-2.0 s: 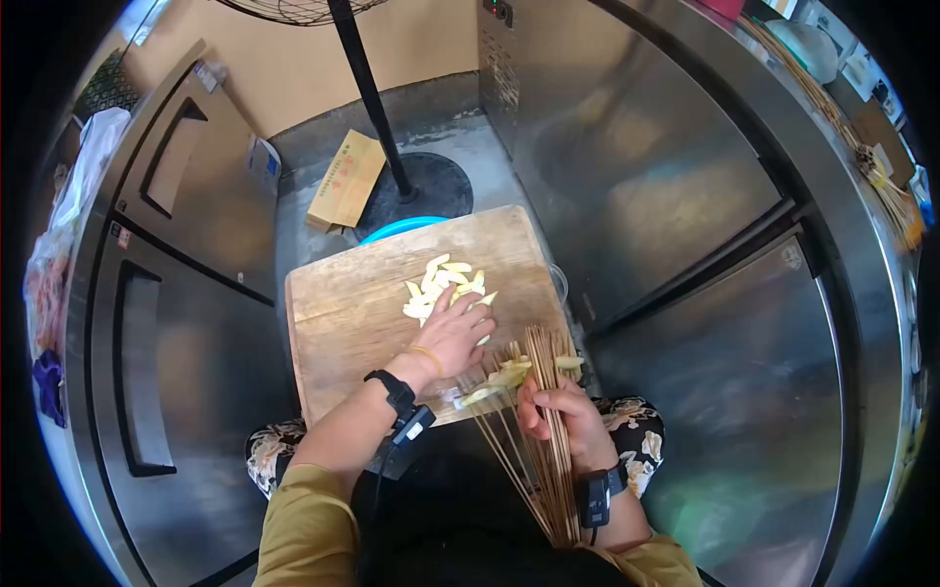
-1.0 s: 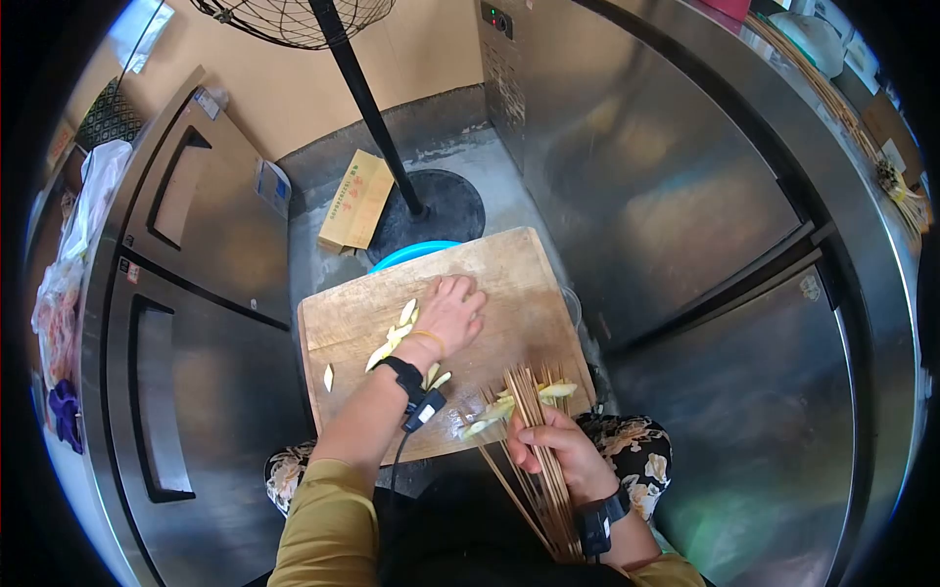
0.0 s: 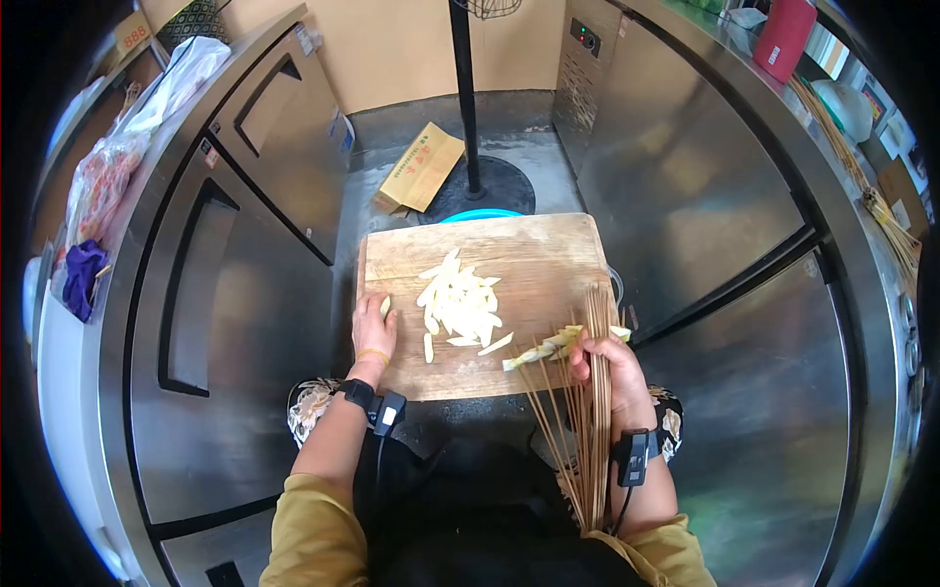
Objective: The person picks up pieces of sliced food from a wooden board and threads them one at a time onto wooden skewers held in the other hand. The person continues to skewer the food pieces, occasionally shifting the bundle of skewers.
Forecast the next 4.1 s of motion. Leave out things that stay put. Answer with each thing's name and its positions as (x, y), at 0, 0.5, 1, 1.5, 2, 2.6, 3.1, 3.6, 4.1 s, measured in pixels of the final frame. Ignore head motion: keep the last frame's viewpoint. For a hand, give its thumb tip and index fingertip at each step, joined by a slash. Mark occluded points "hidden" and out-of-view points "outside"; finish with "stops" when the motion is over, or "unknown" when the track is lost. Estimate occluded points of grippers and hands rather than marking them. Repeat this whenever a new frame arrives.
bundle of wooden skewers: (596, 399) (570, 405) (574, 402) (571, 408) (576, 407) (576, 410) (573, 410) (583, 407) (566, 412)
pale food slice: (385, 307) (413, 320) (532, 309) (531, 302) (537, 297) (538, 305) (549, 340) (544, 352) (538, 371)
left hand: (390, 313)/(385, 298) (412, 323)/(410, 308) (515, 313)/(519, 299) (514, 307)/(517, 295) (518, 306)/(519, 293) (520, 313)/(524, 297) (530, 347)/(536, 331) (520, 354)/(526, 344) (436, 352)/(425, 340)
right hand: (590, 342)/(585, 341) (547, 347)/(544, 341) (553, 347)/(546, 335) (547, 349)/(542, 341) (546, 353)/(544, 347) (546, 354)/(545, 351) (546, 355)/(545, 354) (560, 350)/(555, 351) (540, 354)/(535, 346)

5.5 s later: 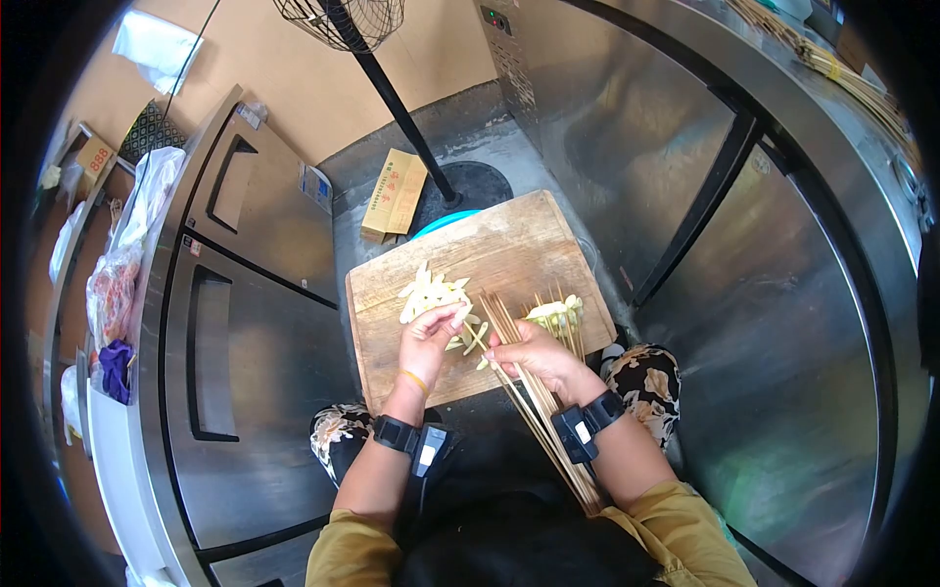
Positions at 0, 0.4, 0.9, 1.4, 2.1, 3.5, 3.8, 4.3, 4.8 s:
pale food slice: (461, 313) (485, 343) (484, 350) hidden hidden hidden hidden hidden hidden
pale food slice: hidden hidden (414, 336) (411, 333) (459, 304) (487, 329) stops
left hand: (459, 321)/(461, 306) (484, 346)/(489, 332) (459, 344)/(454, 334) (419, 334)/(415, 324) (448, 311)/(454, 297) (463, 335)/(462, 323) (478, 346)/(473, 337) (473, 342)/(473, 333) (449, 312)/(447, 308)
right hand: (488, 356)/(494, 344) (490, 355)/(492, 343) (503, 343)/(503, 340) (492, 347)/(490, 338) (492, 350)/(496, 347) (503, 336)/(506, 336) (504, 337)/(504, 335) (495, 338)/(494, 332) (496, 338)/(495, 331)

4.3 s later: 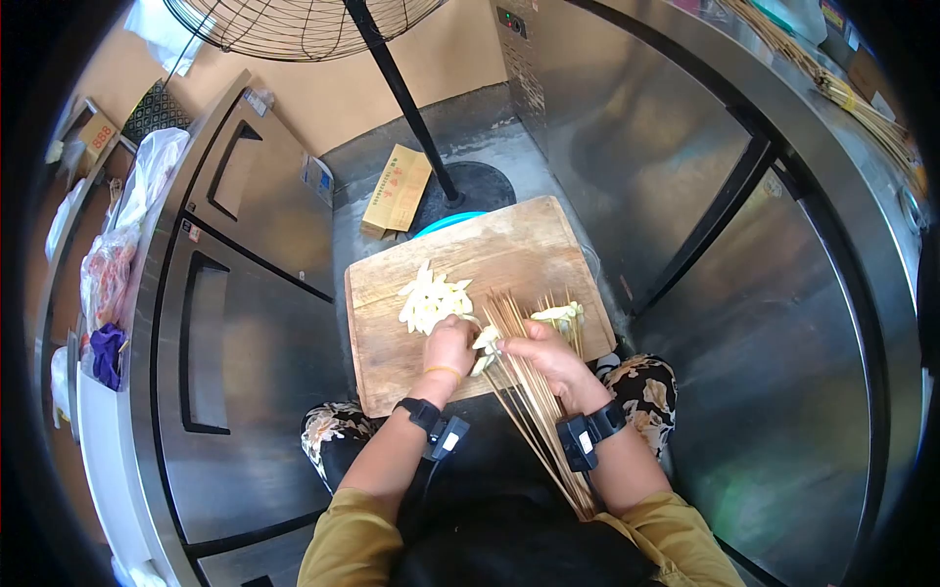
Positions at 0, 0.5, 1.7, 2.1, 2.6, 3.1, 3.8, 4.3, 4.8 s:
pale food slice: hidden (448, 303) (477, 309) (494, 338) (486, 346) hidden hidden hidden hidden
pale food slice: hidden hidden hidden hidden hidden (444, 337) (459, 311) (464, 317) (488, 343)
left hand: (473, 344)/(473, 335) (451, 313)/(449, 309) (469, 321)/(473, 307) (486, 349)/(490, 336) (448, 339)/(446, 332) (442, 347)/(440, 341) (453, 319)/(455, 305) (458, 327)/(458, 313) (481, 353)/(484, 339)
right hand: (498, 343)/(497, 336) (499, 342)/(498, 335) (494, 350)/(490, 343) (496, 345)/(494, 337) (497, 346)/(497, 336) (487, 353)/(494, 347) (481, 358)/(488, 353) (482, 357)/(492, 352) (489, 352)/(493, 343)

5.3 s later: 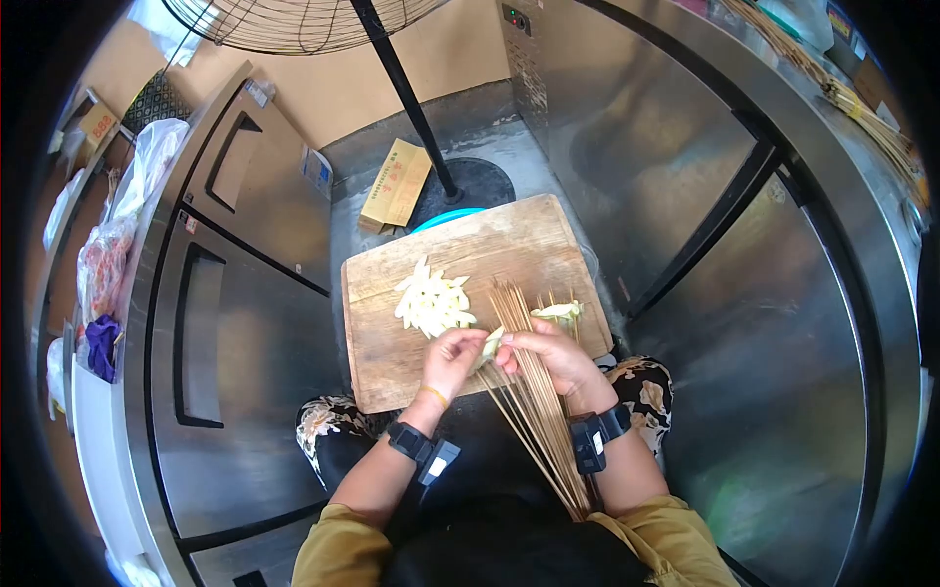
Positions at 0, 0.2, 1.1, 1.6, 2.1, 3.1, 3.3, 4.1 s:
pale food slice: hidden hidden hidden (456, 296) (458, 299) (487, 339) (492, 339) hidden
left hand: (479, 345)/(484, 336) (454, 329)/(460, 314) (458, 322)/(461, 315) (452, 306)/(453, 291) (460, 311)/(459, 291) (485, 349)/(492, 331) (479, 343)/(485, 331) (452, 320)/(453, 314)
right hand: (508, 337)/(504, 339) (503, 338)/(499, 339) (496, 343)/(493, 338) stops

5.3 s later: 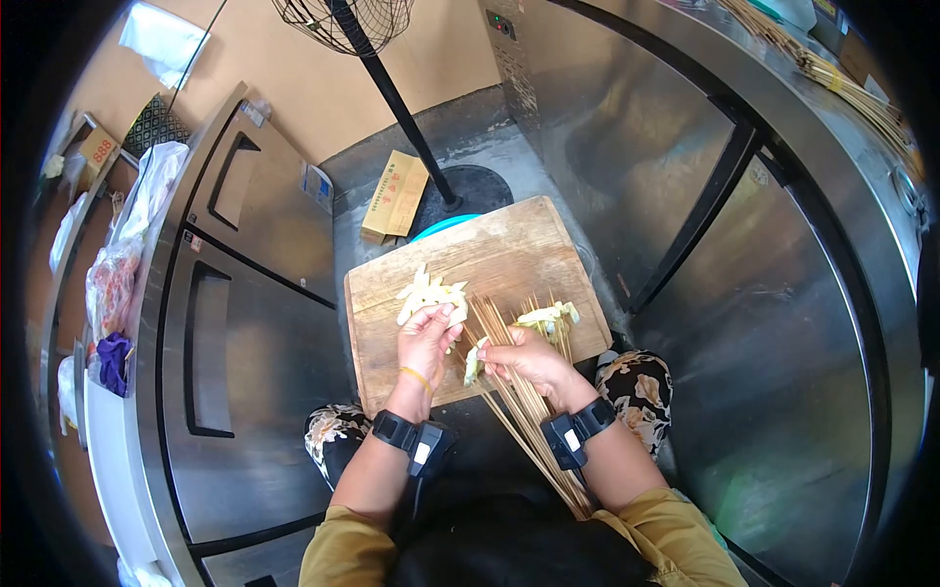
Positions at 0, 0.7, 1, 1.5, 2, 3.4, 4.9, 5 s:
pale food slice: (457, 314) (454, 307) (456, 310) (468, 319) (485, 341) hidden hidden hidden
left hand: (444, 310)/(448, 303) (451, 315)/(448, 301) (455, 319)/(452, 304) (463, 326)/(462, 313) (479, 347)/(480, 338) (438, 312)/(446, 301) (449, 308)/(449, 315) (449, 309)/(453, 315)

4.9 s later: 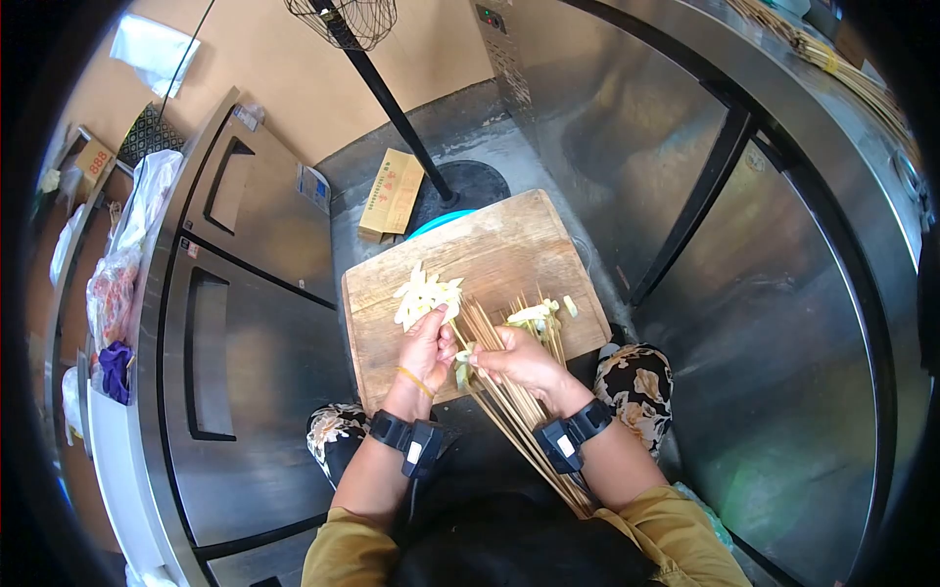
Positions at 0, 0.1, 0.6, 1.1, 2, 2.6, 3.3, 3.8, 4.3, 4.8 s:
pale food slice: (449, 313) (450, 313) (463, 330) (475, 339) hidden hidden hidden hidden hidden hidden
pale food slice: hidden hidden hidden hidden hidden (450, 329) (441, 310) (444, 305) (469, 336) (472, 340)
left hand: (443, 306)/(444, 312) (444, 306)/(448, 313) (455, 320)/(461, 337) (478, 333)/(484, 352) (444, 343)/(448, 326) (447, 338)/(448, 323) (443, 321)/(440, 303) (445, 323)/(440, 303) (467, 350)/(469, 331) (471, 354)/(472, 333)
right hand: (470, 356)/(477, 355) (471, 357)/(478, 354) (471, 356)/(473, 352) (477, 353)/(474, 348) (482, 339)/(483, 338) (480, 343)/(483, 343) (472, 354)/(476, 352) (471, 354)/(475, 353) (476, 353)/(479, 354) (477, 348)/(478, 344)

